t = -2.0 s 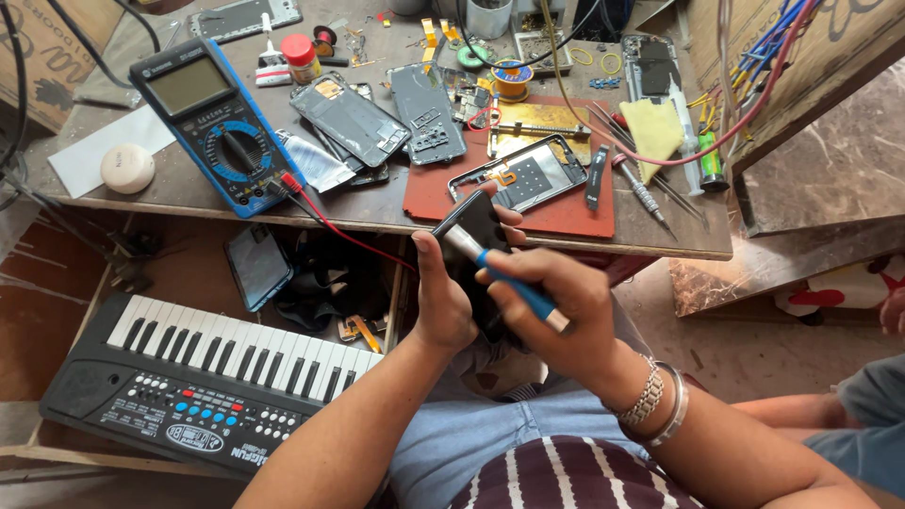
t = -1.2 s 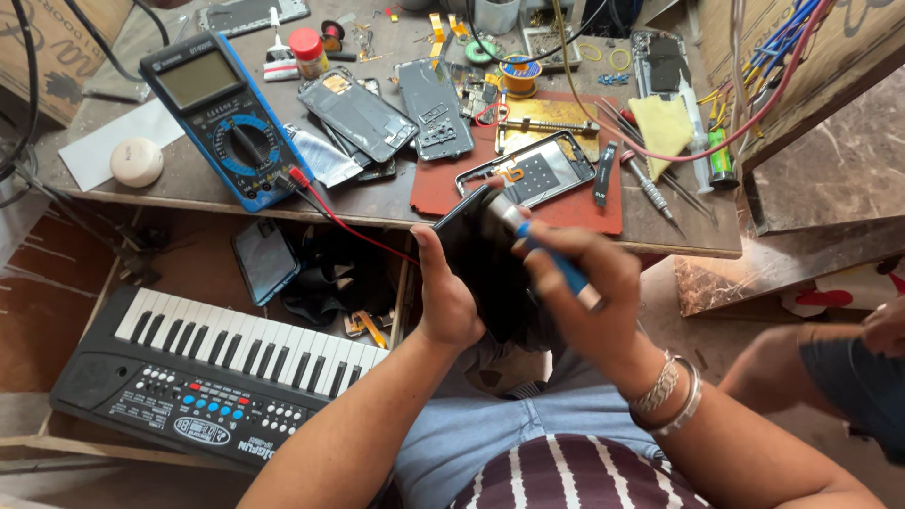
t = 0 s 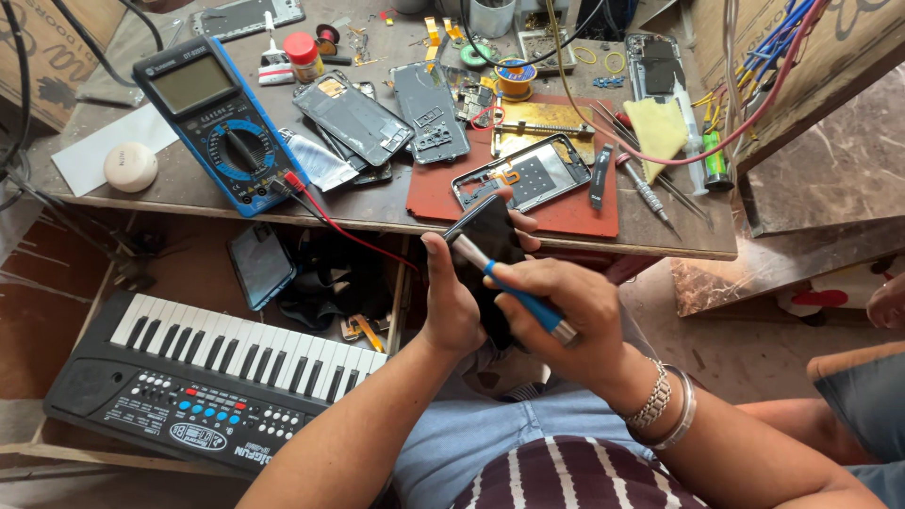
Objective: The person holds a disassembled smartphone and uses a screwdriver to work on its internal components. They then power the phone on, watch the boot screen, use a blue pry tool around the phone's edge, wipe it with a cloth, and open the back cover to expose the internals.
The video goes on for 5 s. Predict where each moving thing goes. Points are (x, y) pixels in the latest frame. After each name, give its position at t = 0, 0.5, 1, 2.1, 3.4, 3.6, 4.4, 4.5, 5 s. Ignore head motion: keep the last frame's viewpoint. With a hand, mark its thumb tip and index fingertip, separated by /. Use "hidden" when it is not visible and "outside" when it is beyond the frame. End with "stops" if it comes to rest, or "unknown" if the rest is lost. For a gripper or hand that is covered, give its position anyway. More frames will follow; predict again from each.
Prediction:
black smartphone: (493, 270) (499, 275) (497, 278) (481, 268) (485, 270) (482, 281) (505, 296) (505, 293) (484, 277)
blue-handled brush: (515, 290) (592, 276) (551, 275) (639, 175) stops
yellow cloth: (656, 131) (656, 131) (656, 131) (654, 130) (497, 262) (466, 217) (520, 226) (565, 217) (527, 258)
left hand: (418, 237)/(506, 190) (423, 236)/(517, 196) (420, 229)/(513, 195) (402, 228)/(493, 193) (409, 210)/(505, 192) (429, 220)/(488, 198) (439, 228)/(519, 219) (443, 215)/(539, 239) (419, 206)/(510, 196)
right hand: (513, 287)/(511, 259) (577, 278)/(572, 275) (551, 294)/(552, 278) (651, 163)/(658, 142) (474, 392)/(467, 275) (455, 335)/(456, 207) (496, 287)/(513, 201) (528, 251)/(562, 219) (492, 357)/(493, 272)

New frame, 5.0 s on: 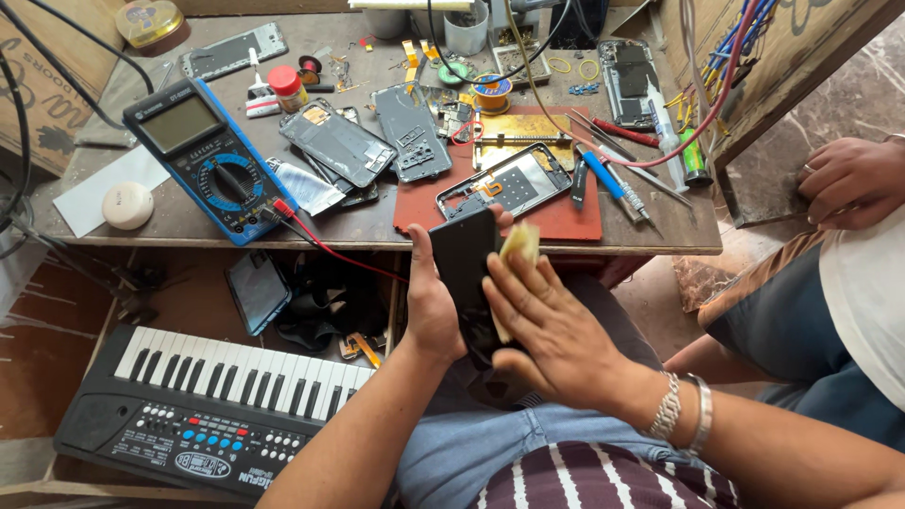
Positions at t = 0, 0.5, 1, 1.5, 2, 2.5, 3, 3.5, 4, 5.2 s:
black smartphone: (475, 287) (474, 290) (473, 293) (466, 271) (463, 283) (456, 273) (460, 274) (464, 279) (494, 255) (492, 268)
yellow cloth: (515, 266) (497, 220) (511, 245) (497, 283) (467, 244) (531, 276) (648, 160) (628, 155) stops
left hand: (406, 223)/(495, 206) (410, 225)/(496, 209) (421, 227)/(499, 212) (388, 223)/(481, 195) (398, 222)/(490, 202) (367, 225)/(448, 194) (368, 226)/(455, 191) (368, 232)/(466, 194) (375, 235)/(466, 191) (462, 276)/(518, 248)
right hand: (489, 366)/(484, 281) (473, 337)/(472, 226) (479, 344)/(489, 242) (483, 421)/(470, 321) (454, 394)/(441, 287) (561, 305)/(531, 298) (668, 150)/(670, 111) (553, 303)/(536, 278) (526, 312)/(525, 285) (484, 330)/(492, 238)

